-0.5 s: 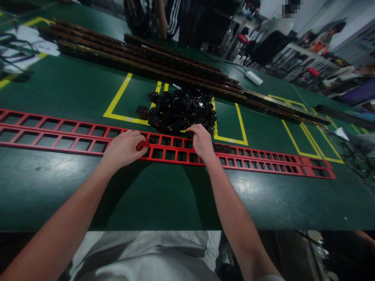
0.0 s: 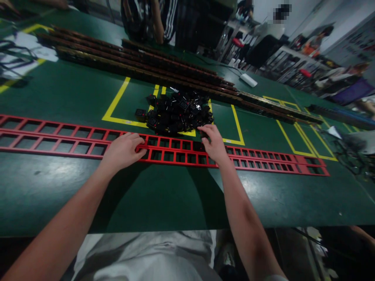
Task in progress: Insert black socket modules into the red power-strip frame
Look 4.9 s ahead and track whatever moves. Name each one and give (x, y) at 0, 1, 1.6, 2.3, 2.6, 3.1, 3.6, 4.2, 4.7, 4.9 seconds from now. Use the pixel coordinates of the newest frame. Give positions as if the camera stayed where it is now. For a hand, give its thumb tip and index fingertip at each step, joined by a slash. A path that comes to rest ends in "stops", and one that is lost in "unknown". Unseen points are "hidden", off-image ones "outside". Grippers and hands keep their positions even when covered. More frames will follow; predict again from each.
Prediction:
black socket module: (204, 134) (236, 152) (231, 151) (232, 152) hidden hidden hidden hidden hidden hidden
black socket module: hidden hidden hidden hidden hidden hidden (163, 130) (182, 136) (188, 145) (188, 145)
left hand: (145, 149)/(144, 148) (143, 150)/(140, 149) (145, 150)/(142, 149) (145, 149)/(145, 150) (145, 149)/(146, 150) (144, 149)/(144, 150) (163, 134)/(164, 127) (179, 138)/(183, 132) (184, 149)/(186, 146) (185, 148)/(188, 145)
right hand: (205, 140)/(198, 132) (228, 152)/(232, 151) (227, 148)/(231, 150) (227, 152)/(231, 148) (242, 131)/(238, 126) (214, 135)/(216, 131) (216, 134)/(217, 134) stops

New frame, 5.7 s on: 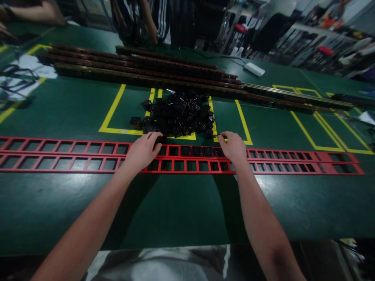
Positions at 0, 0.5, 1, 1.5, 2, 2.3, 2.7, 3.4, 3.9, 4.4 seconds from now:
black socket module: (161, 140) (156, 135) (163, 142) (166, 144) (168, 147) (172, 150) stops
left hand: (159, 142)/(162, 135) (156, 138)/(157, 128) (163, 142)/(168, 135) (164, 144)/(170, 139) (168, 150)/(172, 142) (170, 149)/(177, 145) (176, 157)/(178, 143) (175, 153)/(176, 146) (176, 153)/(174, 146) (172, 151)/(174, 146)

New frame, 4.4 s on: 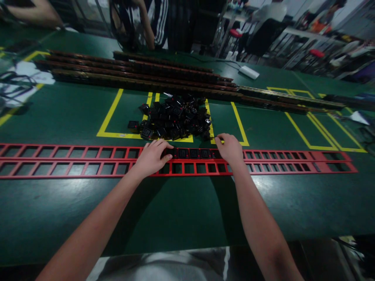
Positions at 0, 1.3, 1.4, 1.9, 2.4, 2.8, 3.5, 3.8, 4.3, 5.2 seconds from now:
black socket module: hidden (147, 139) (147, 138) (156, 152) (156, 152) (158, 152) stops
left hand: (170, 154)/(171, 149) (149, 140)/(148, 135) (149, 141)/(150, 133) (156, 157)/(163, 147) (157, 157)/(163, 147) (159, 152)/(162, 149) (160, 149)/(161, 148) stops

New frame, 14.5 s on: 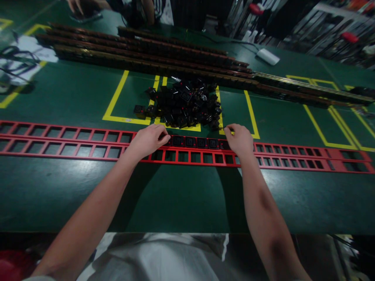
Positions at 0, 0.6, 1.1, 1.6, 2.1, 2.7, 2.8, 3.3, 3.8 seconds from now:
right hand: (226, 128)/(225, 129) (226, 128)/(225, 129) (226, 128)/(225, 128) (226, 128)/(225, 128) (226, 128)/(225, 129) (226, 128)/(225, 129) (226, 128)/(225, 129) (230, 128)/(225, 130) (243, 110)/(253, 127)

